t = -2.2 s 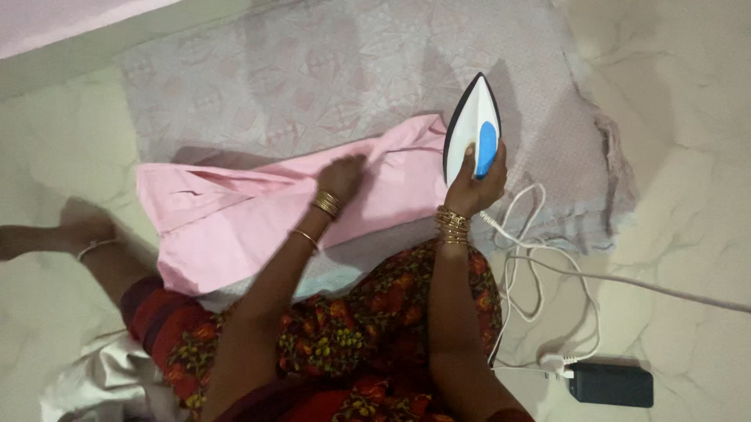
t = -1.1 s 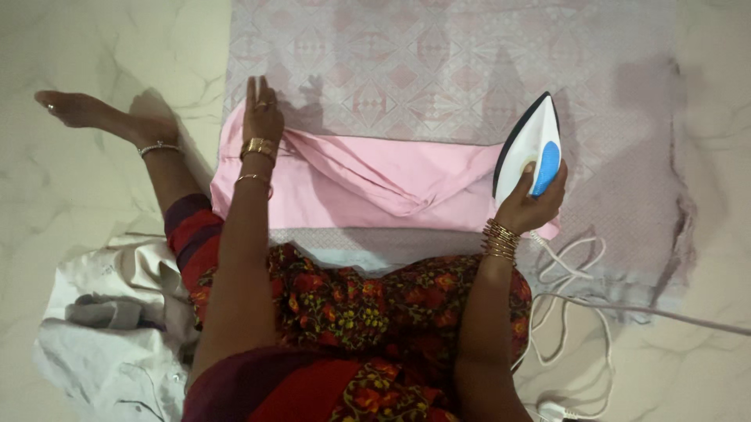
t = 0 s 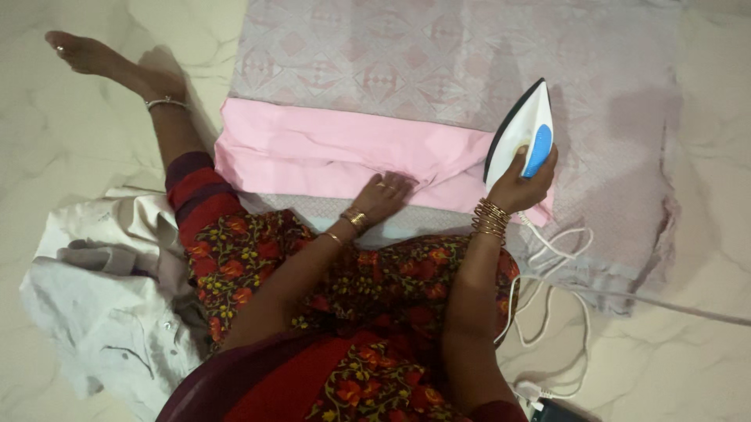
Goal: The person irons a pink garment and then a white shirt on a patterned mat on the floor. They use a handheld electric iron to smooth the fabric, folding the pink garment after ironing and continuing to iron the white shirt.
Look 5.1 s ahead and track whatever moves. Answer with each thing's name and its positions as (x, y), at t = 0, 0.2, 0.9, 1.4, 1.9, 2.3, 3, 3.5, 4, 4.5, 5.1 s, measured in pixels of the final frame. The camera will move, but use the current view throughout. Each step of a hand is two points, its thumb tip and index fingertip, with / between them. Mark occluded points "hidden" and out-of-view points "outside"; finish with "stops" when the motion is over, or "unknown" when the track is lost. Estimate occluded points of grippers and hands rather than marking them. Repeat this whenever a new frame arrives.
white and blue electric iron: (521, 138) (528, 141) (534, 146) (534, 140) (434, 156) (390, 145) (344, 150) (311, 148) (285, 138) (304, 126) (342, 141)
pink garment: (375, 155) (381, 162) (388, 167) (388, 156) (386, 152) (384, 157) (391, 156) (398, 156) (400, 157) (404, 155) (408, 154)
left hand: (404, 197)/(409, 178) (426, 199)/(422, 184) (429, 195)/(435, 185) (266, 173)/(269, 163) (273, 162)/(271, 148) (274, 158)/(272, 155) (291, 153)/(288, 139) (307, 167)/(277, 141) (309, 163)/(274, 141) (311, 164)/(282, 136) (310, 158)/(280, 137)
right hand: (525, 147)/(554, 145) (530, 150)/(560, 149) (537, 154)/(567, 152) (538, 150)/(569, 145) (440, 154)/(460, 129) (394, 139)/(406, 110) (347, 150)/(341, 126) (317, 146)/(310, 120) (291, 135)/(285, 109) (308, 121)/(307, 93) (346, 133)/(350, 105)

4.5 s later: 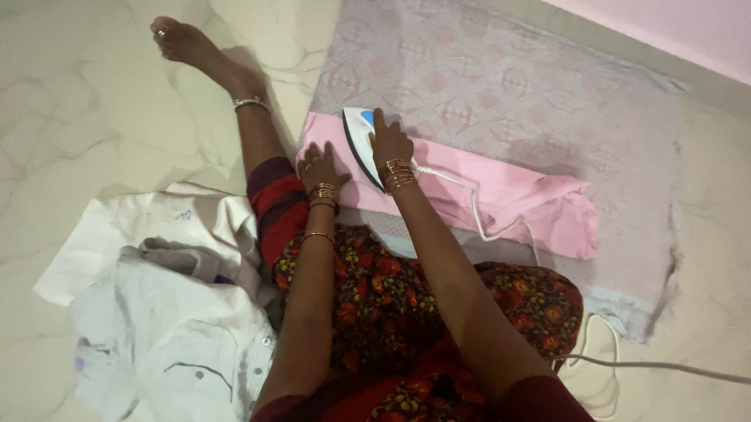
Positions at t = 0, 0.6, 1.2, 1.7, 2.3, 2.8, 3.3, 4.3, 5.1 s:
white and blue electric iron: (365, 141) (399, 164) (402, 168) (391, 156) (383, 155) (364, 137) (350, 141) (336, 138) (347, 175)
left hand: (348, 175)/(324, 141) (350, 169)/(322, 141) (316, 116)/(313, 106) (301, 102)/(296, 110) (323, 116)/(308, 125) (327, 139)/(309, 132) (320, 134)/(306, 126) (317, 136)/(296, 120) (311, 134)/(303, 125)
right hand: (370, 137)/(379, 110) (406, 157)/(417, 131) (410, 165)/(415, 140) (401, 153)/(403, 128) (392, 153)/(391, 126) (370, 133)/(374, 105) (359, 136)/(359, 108) (344, 130)/(345, 101) (355, 173)/(348, 148)

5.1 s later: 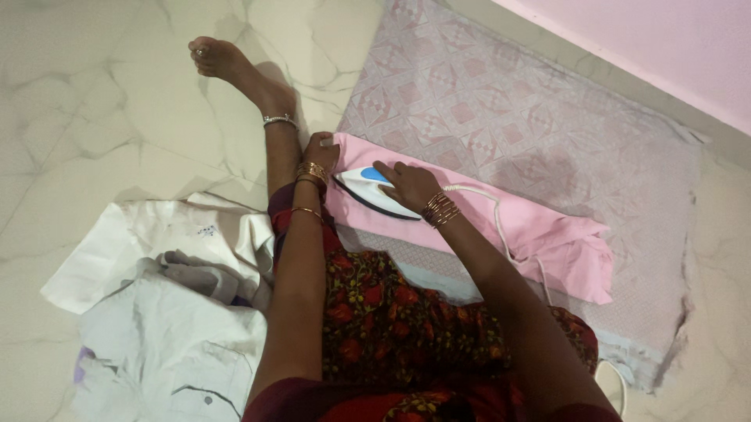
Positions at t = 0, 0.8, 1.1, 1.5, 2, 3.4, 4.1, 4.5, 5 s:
white and blue electric iron: (373, 190) (376, 184) (414, 195) (433, 198) (467, 213) (523, 211) (531, 212) (549, 212) (632, 253)
pink garment: (469, 219) (471, 217) (476, 218) (474, 214) (484, 219) (462, 209) (461, 206) (458, 207) (468, 205)
left hand: (337, 145)/(329, 135) (341, 139)/(343, 136) (344, 153)/(343, 143) (403, 179)/(395, 154) (398, 184)/(385, 159) (396, 180)/(383, 153) (394, 178)/(380, 151) (394, 177)/(380, 151) (406, 182)/(390, 155)
right hand: (381, 189)/(376, 163) (384, 183)/(383, 158) (419, 193)/(429, 169) (436, 191)/(451, 170) (459, 211)/(475, 182) (524, 198)/(552, 195) (533, 199)/(559, 197) (551, 200)/(578, 198) (611, 259)/(628, 258)

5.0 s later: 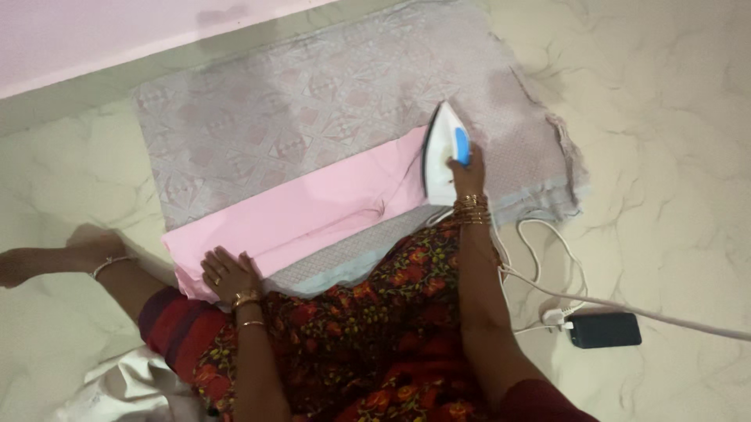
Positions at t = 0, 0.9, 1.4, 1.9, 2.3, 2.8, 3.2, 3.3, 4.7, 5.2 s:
white and blue electric iron: (446, 150) (513, 102) (495, 105) (495, 120) (491, 110) (492, 110) (498, 130) stops
pink garment: (329, 211) (320, 209) (320, 209) (320, 209) (320, 209) (320, 209) (320, 209) (320, 209) (344, 193) (370, 190)
left hand: (243, 252)/(213, 245) (284, 252)/(259, 244) (283, 256)/(258, 248) (280, 260)/(255, 253) (279, 262)/(254, 255) (281, 261)/(254, 255) (284, 266)/(259, 261) (277, 272)/(254, 270) (307, 226)/(271, 216) (399, 248)/(389, 224)
right hand: (449, 162)/(465, 146) (498, 127)/(514, 122) (492, 132)/(511, 121) (493, 139)/(517, 132) (483, 136)/(501, 128) (479, 138)/(518, 130) (467, 155)/(499, 147) (445, 162)/(470, 149) (375, 200)/(375, 196) (376, 196)/(383, 181)

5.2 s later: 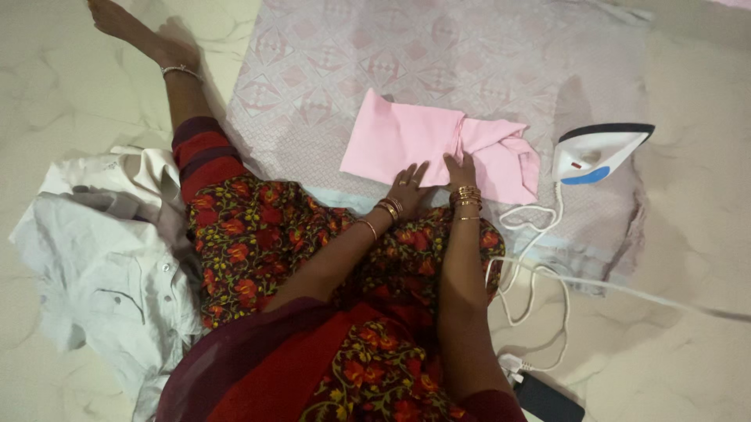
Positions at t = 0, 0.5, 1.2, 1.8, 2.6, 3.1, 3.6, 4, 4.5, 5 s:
pink garment: (440, 149) (450, 150) (438, 157) (439, 156) (436, 156) (439, 158) (456, 145) (499, 137) (510, 161) (507, 161)
left hand: (431, 208)/(437, 182) (371, 114)/(363, 98) (377, 88)/(370, 90) (363, 93)/(349, 82) (382, 145)/(362, 111) (373, 152)/(349, 124) (378, 128)/(366, 99) (372, 161)/(358, 139) (342, 182)/(341, 170) (343, 188)/(344, 177)
right hand: (443, 151)/(457, 145) (445, 158)/(458, 151) (443, 156)/(453, 158) (445, 150)/(456, 155) (451, 144)/(458, 129) (455, 137)/(462, 129) (387, 168)/(407, 128) (494, 134)/(487, 144) (512, 178)/(519, 195) (522, 175)/(505, 176)

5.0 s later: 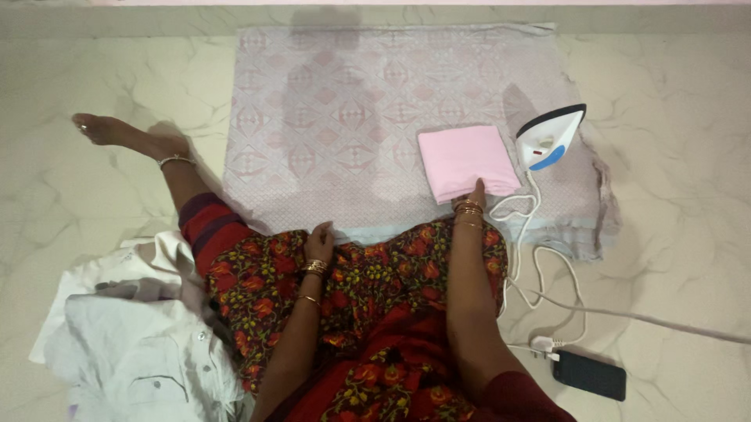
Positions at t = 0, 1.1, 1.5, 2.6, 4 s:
pink garment: (467, 162) (609, 215) (673, 212) (619, 217) (619, 217)
white buttoned shirt with pockets: (143, 358) (143, 358) (143, 358) (143, 358) (180, 290)
left hand: (331, 228)/(330, 218) (337, 228)/(337, 220) (337, 228)/(338, 221) (337, 235)/(340, 229) (274, 286)/(269, 266)
right hand: (484, 171)/(471, 176) (609, 216)/(629, 211) (629, 219)/(643, 202) (426, 191)/(428, 187) (417, 197)/(419, 190)

